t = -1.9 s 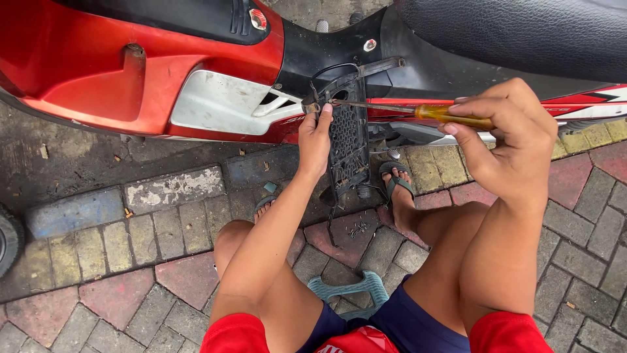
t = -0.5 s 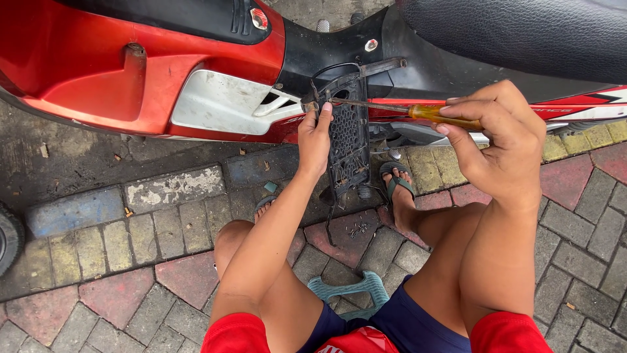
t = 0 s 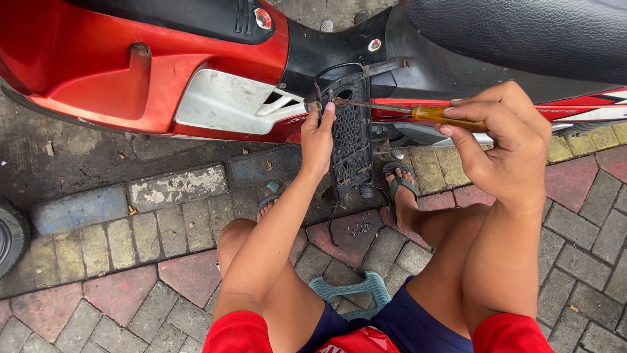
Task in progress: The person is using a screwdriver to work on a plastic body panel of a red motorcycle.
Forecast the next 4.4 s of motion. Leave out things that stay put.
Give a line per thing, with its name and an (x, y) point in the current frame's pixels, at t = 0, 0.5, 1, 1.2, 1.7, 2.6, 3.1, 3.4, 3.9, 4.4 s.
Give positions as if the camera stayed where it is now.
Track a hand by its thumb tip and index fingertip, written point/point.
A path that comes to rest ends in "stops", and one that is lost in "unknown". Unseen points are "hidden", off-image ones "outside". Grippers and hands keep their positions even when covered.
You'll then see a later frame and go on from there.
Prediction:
left hand: (329, 106)/(334, 121) (330, 106)/(336, 114) (332, 108)/(335, 105) (334, 107)/(337, 104) (333, 106)/(337, 105) (329, 106)/(335, 108) (328, 105)/(333, 111) stops
right hand: (445, 117)/(451, 113) (445, 120)/(440, 123) (429, 122)/(455, 105) (419, 128)/(466, 121) (446, 123)/(468, 103) (446, 108)/(451, 96) (448, 113)/(460, 82) (436, 117)/(460, 86) (442, 118)/(460, 73) (438, 111)/(449, 92)

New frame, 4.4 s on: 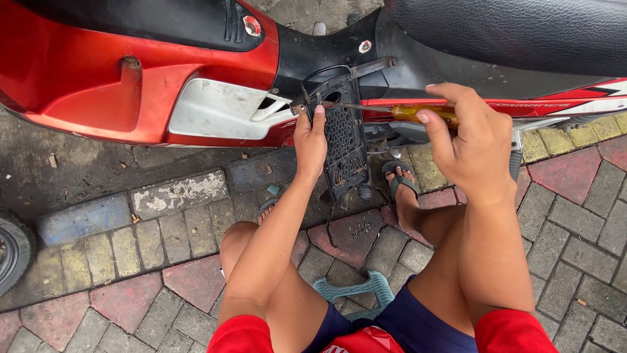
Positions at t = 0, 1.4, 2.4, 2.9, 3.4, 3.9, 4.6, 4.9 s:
right hand: (425, 110)/(435, 91) (427, 108)/(435, 95) (414, 115)/(428, 93) (411, 117)/(426, 101) (418, 119)/(427, 92) (417, 106)/(432, 100) (410, 112)/(434, 93) (404, 116)/(431, 91)

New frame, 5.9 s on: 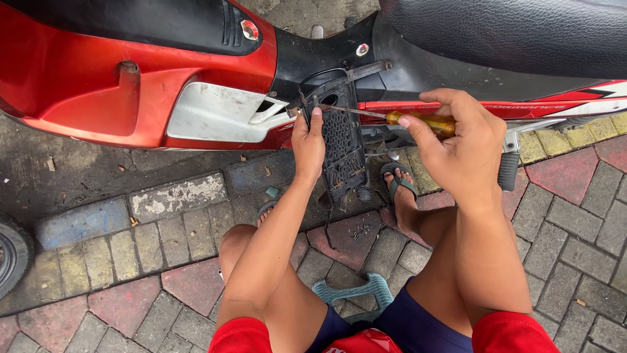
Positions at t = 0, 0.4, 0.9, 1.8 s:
right hand: (403, 116)/(426, 99) (400, 125)/(415, 95) (404, 134)/(411, 118) (390, 130)/(412, 111)

